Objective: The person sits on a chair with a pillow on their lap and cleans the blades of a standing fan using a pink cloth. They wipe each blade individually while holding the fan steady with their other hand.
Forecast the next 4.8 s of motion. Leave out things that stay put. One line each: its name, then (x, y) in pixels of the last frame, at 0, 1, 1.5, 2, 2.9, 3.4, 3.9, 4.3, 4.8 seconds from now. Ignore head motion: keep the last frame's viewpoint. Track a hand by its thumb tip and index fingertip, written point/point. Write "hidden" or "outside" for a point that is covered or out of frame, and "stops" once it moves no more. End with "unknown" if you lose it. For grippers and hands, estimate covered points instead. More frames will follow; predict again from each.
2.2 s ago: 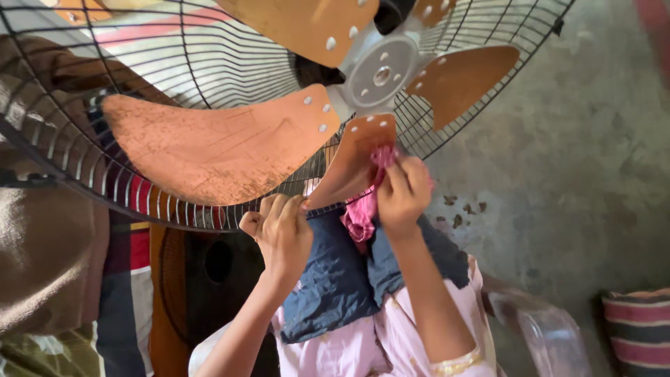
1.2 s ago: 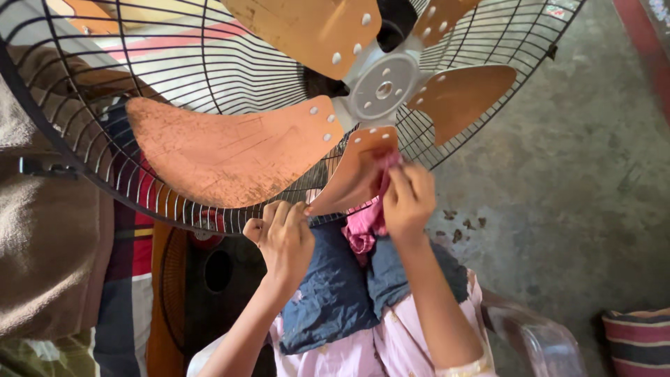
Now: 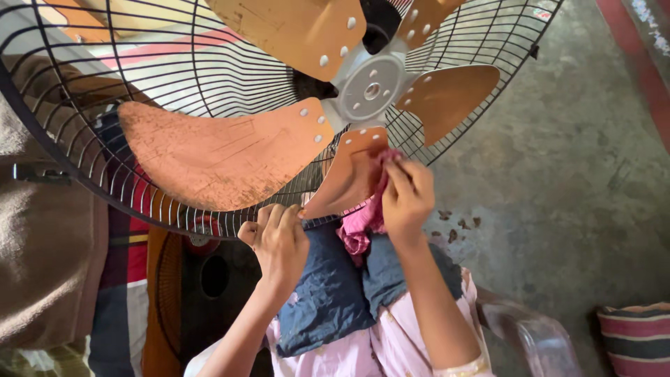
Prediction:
pink cloth: (368, 212) (363, 221) (364, 219) (358, 220) (355, 205) (363, 219) (383, 215) (382, 214) (367, 214)
right hand: (393, 172)/(389, 164) (386, 196)/(383, 187) (379, 203)/(378, 195) (373, 200)/(372, 192) (368, 169)/(365, 165) (389, 196)/(385, 186) (353, 222)/(355, 222) (416, 183)/(424, 180) (390, 180)/(389, 173)

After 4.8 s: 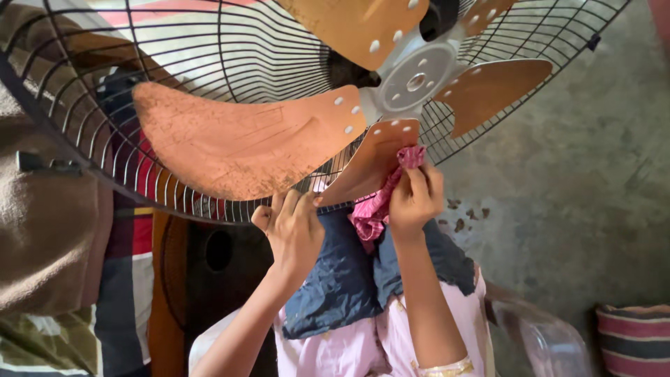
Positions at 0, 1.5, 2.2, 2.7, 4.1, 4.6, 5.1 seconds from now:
pink cloth: (381, 203) (385, 197) (389, 205) (376, 202) (369, 209) (370, 206) (373, 214)
right hand: (408, 169)/(407, 161) (416, 167)/(417, 162) (413, 173)/(422, 164) (376, 203)/(377, 194) (376, 196)/(382, 187) (378, 192)/(383, 193) (401, 186)/(405, 181)

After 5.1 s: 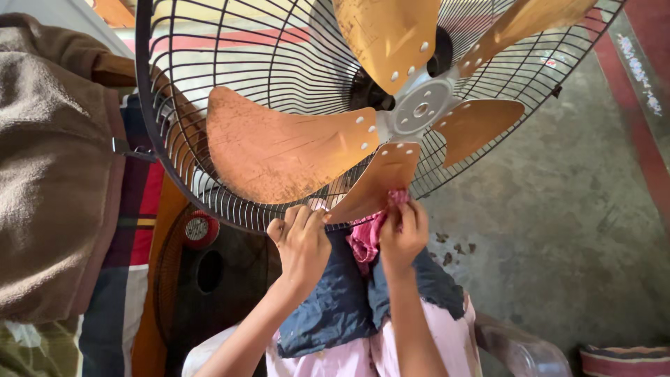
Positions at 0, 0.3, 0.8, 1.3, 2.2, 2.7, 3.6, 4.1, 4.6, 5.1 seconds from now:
pink cloth: (372, 228) (386, 215) (384, 213) (377, 224) (390, 234) (386, 233) (373, 215) (375, 217) (376, 216) (360, 227)
right hand: (396, 204)/(400, 199) (413, 174)/(413, 171) (409, 178)/(409, 174) (402, 204)/(403, 200) (423, 238)/(421, 218) (409, 240)/(413, 211) (383, 202)/(390, 184) (392, 195)/(396, 174) (391, 201)/(398, 174) (332, 238)/(332, 224)

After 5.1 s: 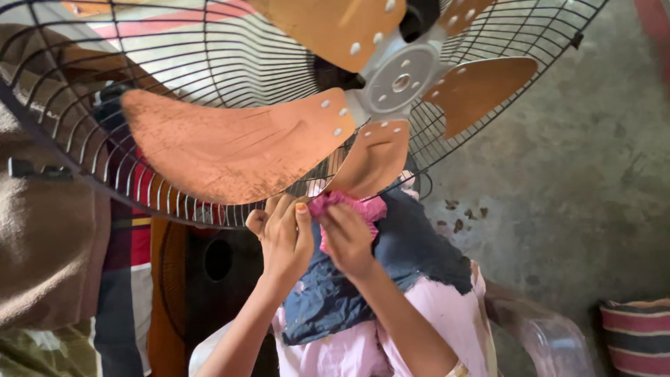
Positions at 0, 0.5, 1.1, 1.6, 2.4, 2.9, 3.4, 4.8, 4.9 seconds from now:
pink cloth: (354, 212) (354, 218) (351, 216) (339, 218) (369, 203) (355, 220) (352, 218) (366, 207) (366, 209)
right hand: (325, 225)/(323, 211) (311, 222)/(315, 209) (331, 213)/(333, 206) (340, 206)/(343, 201) (383, 162)/(396, 155) (373, 193)/(375, 182) (364, 190)/(364, 178) (393, 156)/(393, 147) (392, 162)/(393, 154)

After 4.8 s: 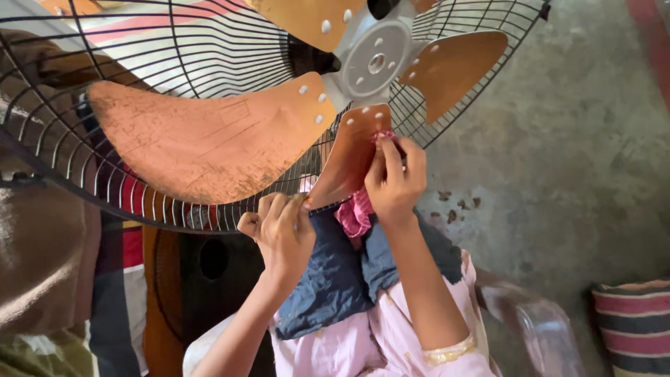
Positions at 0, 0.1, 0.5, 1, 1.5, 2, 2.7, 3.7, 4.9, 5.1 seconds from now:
pink cloth: (359, 203) (359, 205) (354, 202) (356, 212) (359, 214) (357, 216) (347, 214) (345, 213) (363, 205) (363, 185)
right hand: (384, 152)/(383, 143) (383, 158)/(383, 150) (386, 153)/(382, 140) (378, 184)/(378, 175) (344, 211)/(348, 203) (373, 192)/(377, 187) (338, 204)/(342, 196) (359, 185)/(365, 176) (380, 174)/(376, 159) (373, 155)/(367, 143)

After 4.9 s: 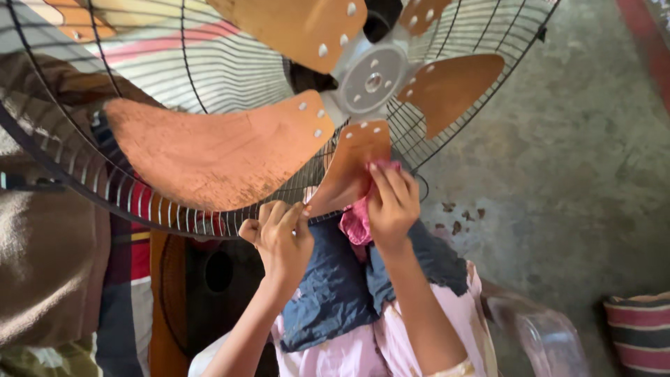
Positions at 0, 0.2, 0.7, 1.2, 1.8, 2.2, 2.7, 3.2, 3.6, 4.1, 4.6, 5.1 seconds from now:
pink cloth: (361, 209) (361, 190) (354, 208) (352, 207) (357, 212) (359, 206) (363, 207) (365, 203) (367, 205) (363, 207) (349, 205) (340, 242)
right hand: (378, 179)/(373, 164) (371, 160)/(364, 148) (360, 183)/(354, 171) (369, 181)/(363, 172) (377, 188)/(371, 180) (382, 175)/(377, 167) (389, 175)/(384, 166) (394, 167)/(389, 161) (392, 167)/(390, 160) (334, 216)/(332, 205) (327, 205)/(325, 197) (333, 249)/(334, 241)

